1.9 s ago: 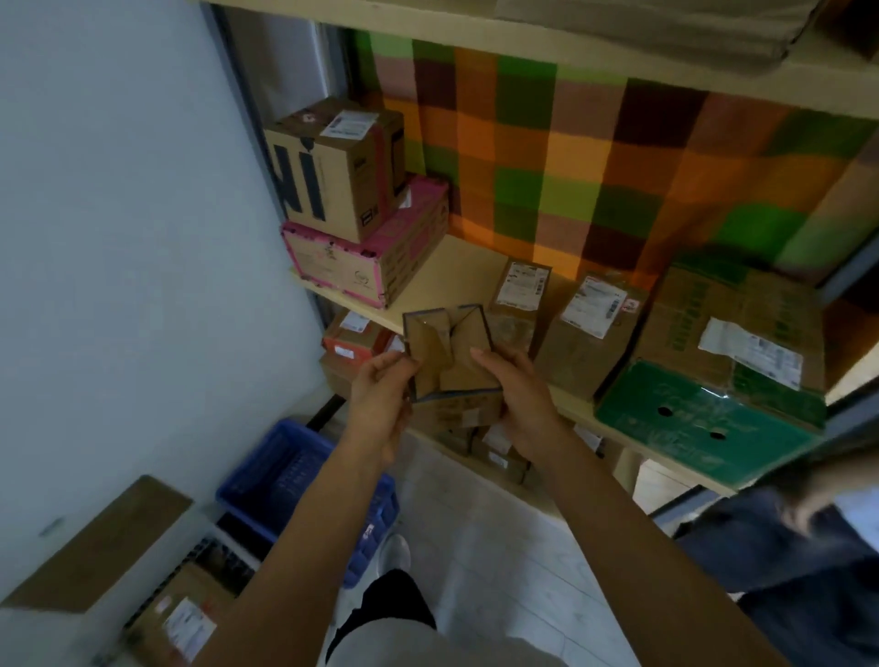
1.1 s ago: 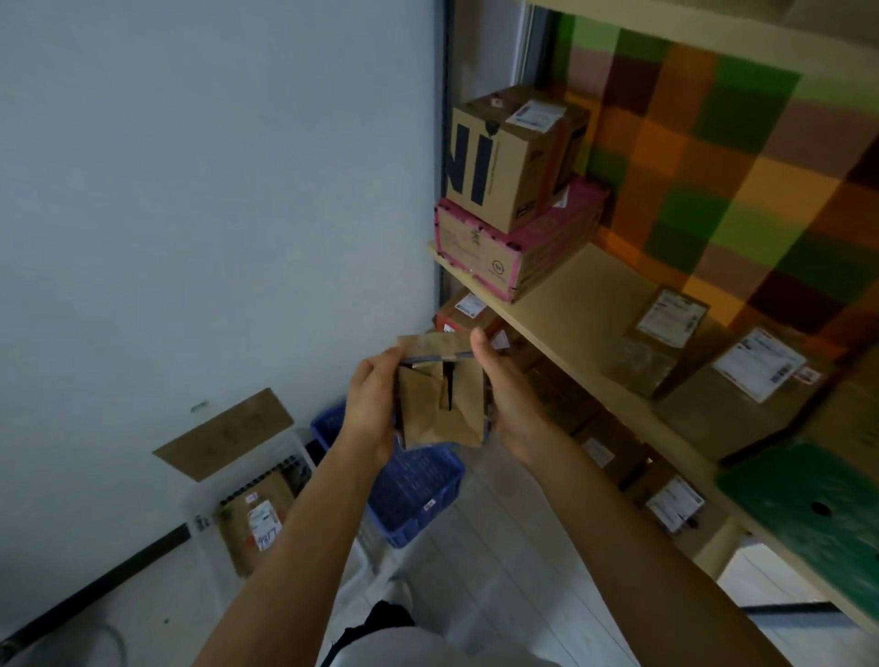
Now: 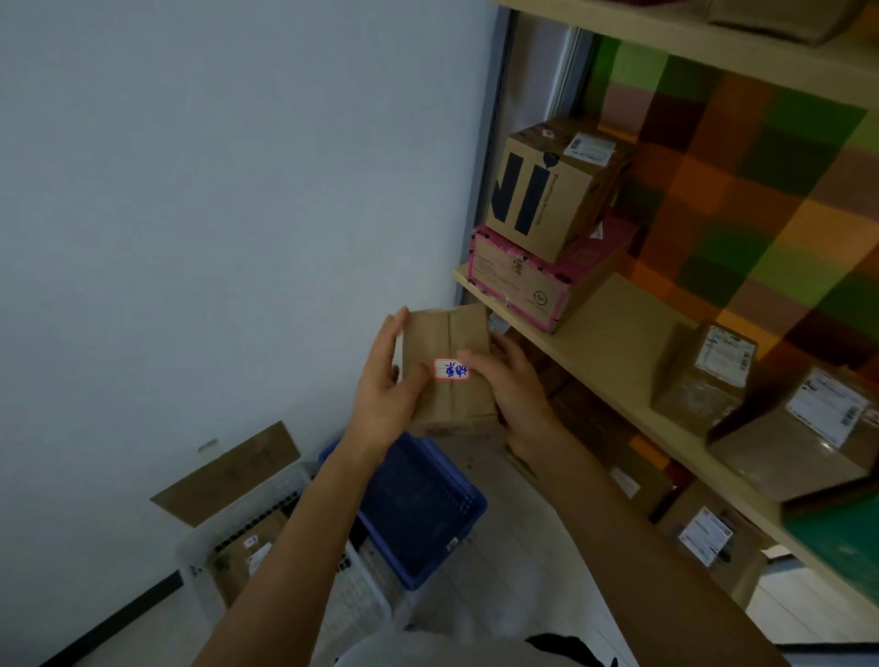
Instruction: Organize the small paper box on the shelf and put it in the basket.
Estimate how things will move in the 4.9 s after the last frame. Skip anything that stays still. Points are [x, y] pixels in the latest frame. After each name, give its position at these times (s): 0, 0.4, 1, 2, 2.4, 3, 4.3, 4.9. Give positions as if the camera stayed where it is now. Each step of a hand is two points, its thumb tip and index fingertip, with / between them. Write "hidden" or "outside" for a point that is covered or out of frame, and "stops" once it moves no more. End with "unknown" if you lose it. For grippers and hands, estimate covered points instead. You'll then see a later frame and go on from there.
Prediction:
small brown box with blue Chinese print and folded flaps: [449, 369] [418, 359] [425, 364] [425, 345] [449, 356] [454, 364] [454, 357] [445, 339]
left hand: [430, 361]/[408, 307] [414, 354]/[382, 325] [433, 346]/[405, 328] [461, 331]/[386, 314] [439, 332]/[429, 323] [449, 349]/[411, 324] [445, 352]/[436, 322] [471, 327]/[427, 308]
right hand: [455, 347]/[471, 327] [411, 344]/[422, 332] [404, 364]/[457, 321] [461, 338]/[449, 324] [454, 337]/[452, 324] [440, 362]/[476, 321] [453, 355]/[450, 330] [426, 367]/[475, 295]

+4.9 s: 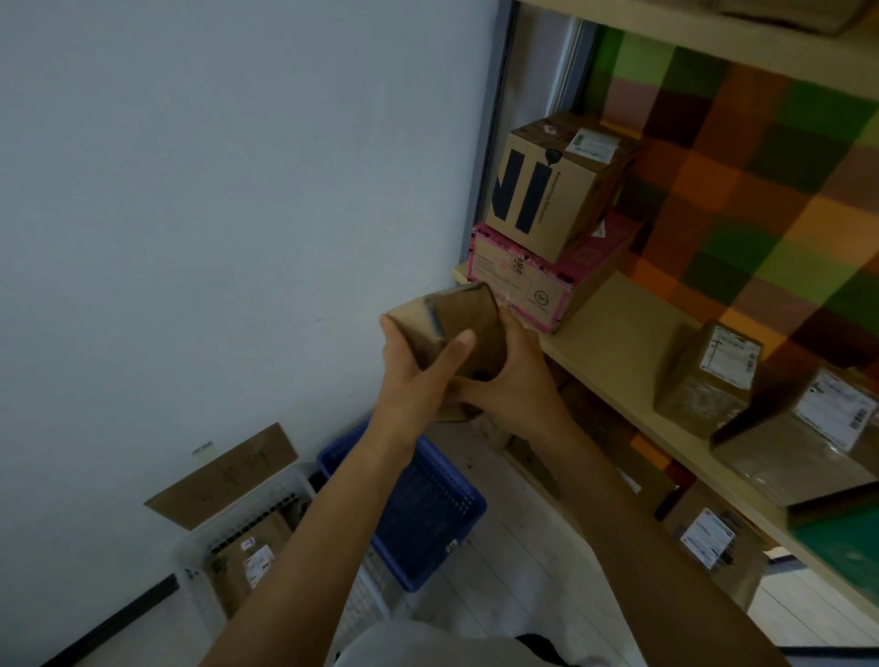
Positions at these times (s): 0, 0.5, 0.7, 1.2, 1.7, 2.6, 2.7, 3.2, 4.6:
small brown box with blue Chinese print and folded flaps: [446, 344] [442, 350] [437, 344] [454, 354] [464, 336] [468, 365] [475, 368] [454, 365] [283, 568]
left hand: [473, 332]/[427, 311] [421, 350]/[420, 319] [421, 331]/[401, 304] [453, 345]/[447, 319] [486, 333]/[439, 315] [469, 338]/[411, 301] [463, 347]/[410, 298] [436, 337]/[422, 328] [275, 615]/[250, 612]
right hand: [426, 375]/[478, 298] [467, 350]/[463, 323] [467, 328]/[478, 303] [446, 356]/[465, 303] [439, 371]/[502, 294] [458, 364]/[472, 319] [464, 363]/[474, 322] [487, 344]/[496, 312] [323, 553]/[333, 523]

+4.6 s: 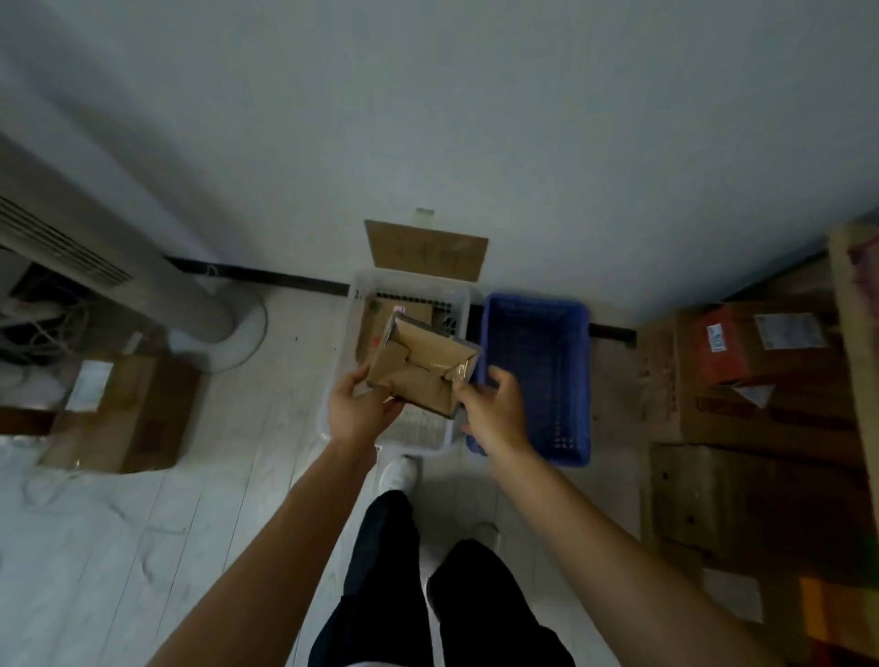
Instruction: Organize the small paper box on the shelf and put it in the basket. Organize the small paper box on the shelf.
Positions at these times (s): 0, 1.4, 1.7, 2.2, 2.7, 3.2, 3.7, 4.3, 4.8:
small brown box with blue Chinese print and folded flaps: [423, 364] [381, 291] [381, 291] hidden hidden hidden hidden hidden hidden
left hand: [391, 386]/[377, 366] [376, 306]/[383, 310] [378, 258]/[390, 270] [504, 188]/[498, 208] outside outside outside outside outside
right hand: [455, 381]/[478, 365] [411, 296]/[406, 308] [436, 261]/[429, 289] [637, 234]/[586, 283] outside outside outside outside outside

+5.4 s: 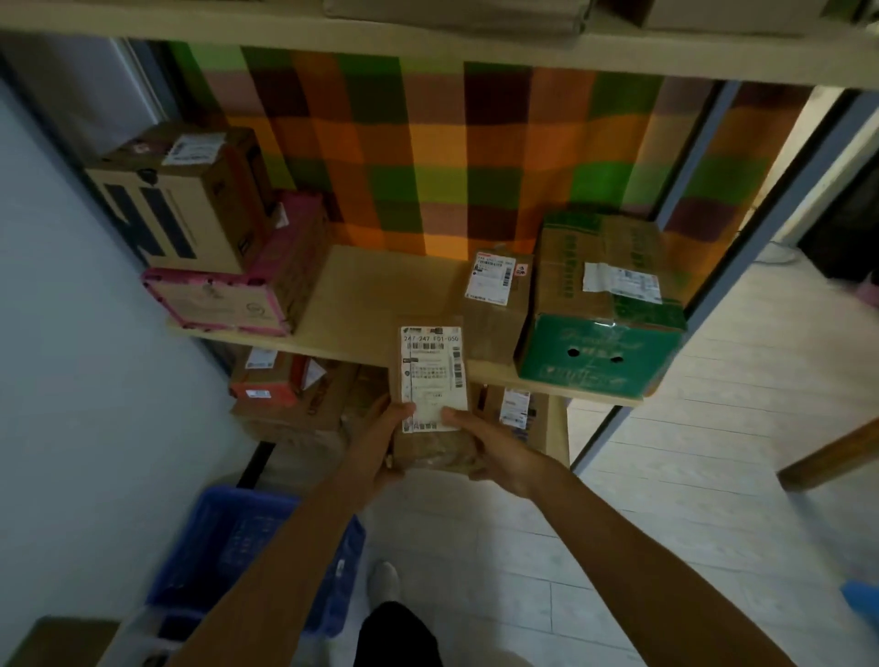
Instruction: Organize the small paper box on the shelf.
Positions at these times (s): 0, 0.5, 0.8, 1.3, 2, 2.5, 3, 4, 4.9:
brown 'clap o claps' box with white shipping label: [431, 395] [438, 428] [433, 429] [408, 413] [426, 427] [416, 434] [425, 436] [415, 450] [450, 432]
left hand: [415, 408]/[418, 402] [446, 458]/[425, 437] [447, 466]/[420, 437] [421, 428]/[377, 393] [422, 451]/[392, 409] [441, 439]/[370, 409] [422, 458]/[396, 412] [391, 460]/[382, 433] [440, 453]/[417, 406]
right hand: [438, 410]/[436, 408] [444, 472]/[438, 442] [435, 476]/[434, 438] [413, 474]/[447, 397] [437, 442]/[453, 410] [427, 465]/[457, 409] [415, 466]/[421, 422] [437, 442]/[442, 425] [458, 444]/[441, 417]

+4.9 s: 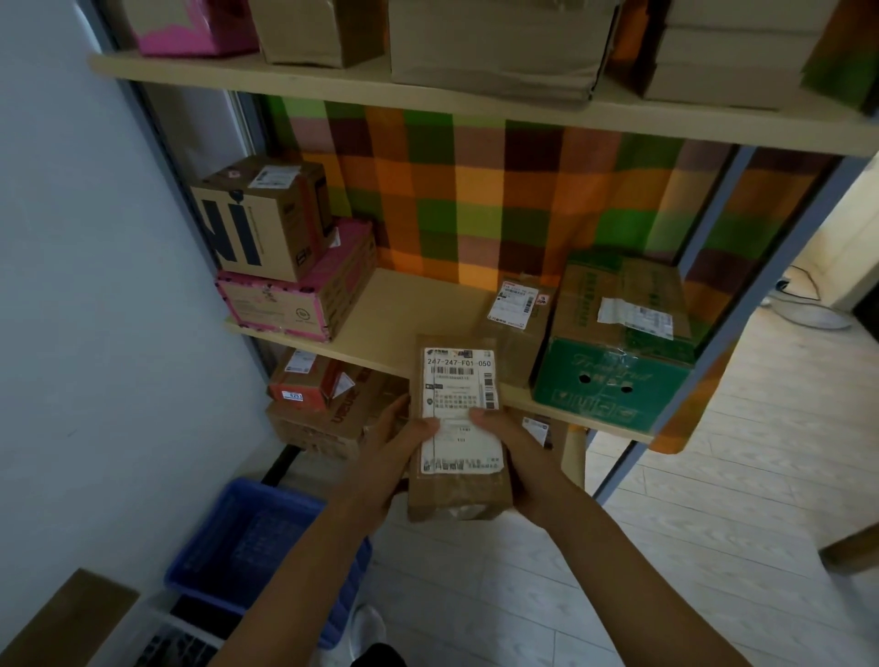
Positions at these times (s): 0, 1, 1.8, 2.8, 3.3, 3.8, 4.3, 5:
brown 'clap o claps' box with white shipping label: [459, 428] [460, 413] [459, 361] [445, 418] [409, 379] [407, 356] [387, 326] [372, 340]
left hand: [442, 421]/[430, 391] [461, 405]/[430, 362] [458, 394]/[426, 364] [439, 458]/[407, 420] [408, 430]/[356, 374] [360, 384]/[358, 368] [372, 356]/[360, 329] [361, 352]/[323, 297]
right hand: [459, 416]/[450, 404] [461, 393]/[465, 378] [464, 381]/[487, 346] [453, 424]/[455, 415] [433, 383]/[437, 359] [404, 356]/[433, 353] [391, 331]/[420, 319] [384, 345]/[402, 314]

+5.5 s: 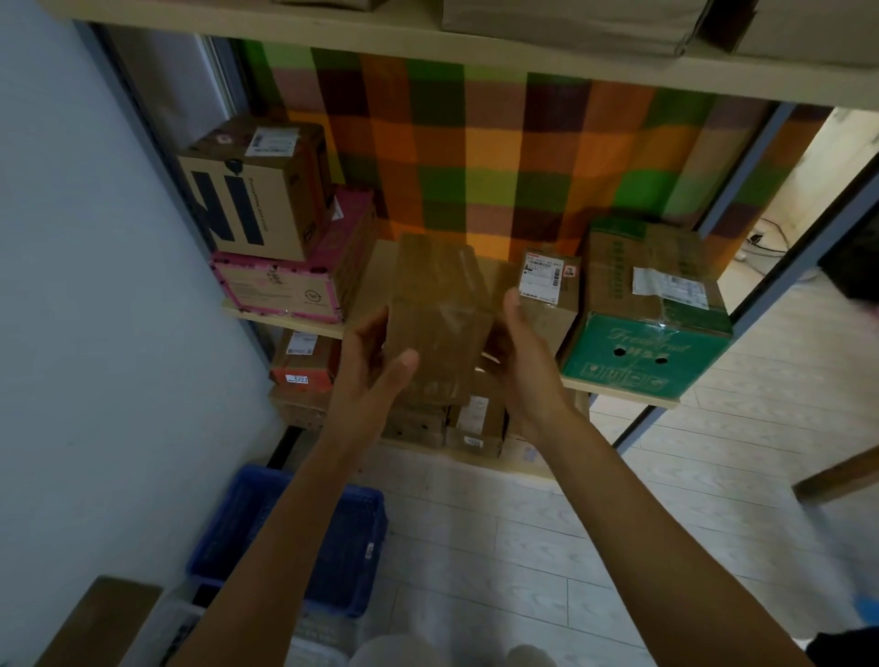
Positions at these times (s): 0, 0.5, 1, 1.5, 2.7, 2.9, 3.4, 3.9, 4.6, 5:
brown 'clap o claps' box with white shipping label: [437, 319] [448, 312] [452, 332] [451, 313] [462, 323] [463, 314] [453, 307] [447, 332] [447, 348] [435, 337]
left hand: [425, 353]/[394, 312] [400, 334]/[399, 309] [432, 343]/[397, 304] [445, 340]/[411, 303] [374, 318]/[408, 314] [445, 340]/[421, 296] [436, 343]/[413, 311] [404, 343]/[409, 321] [419, 360]/[399, 322] [443, 348]/[400, 317]
right hand: [500, 292]/[466, 302] [498, 287]/[475, 296] [460, 331]/[473, 304] [457, 318]/[468, 292] [533, 286]/[485, 307] [515, 304]/[482, 307] [518, 296]/[474, 309] [496, 324]/[505, 295] [462, 351]/[488, 327] [469, 339]/[497, 304]

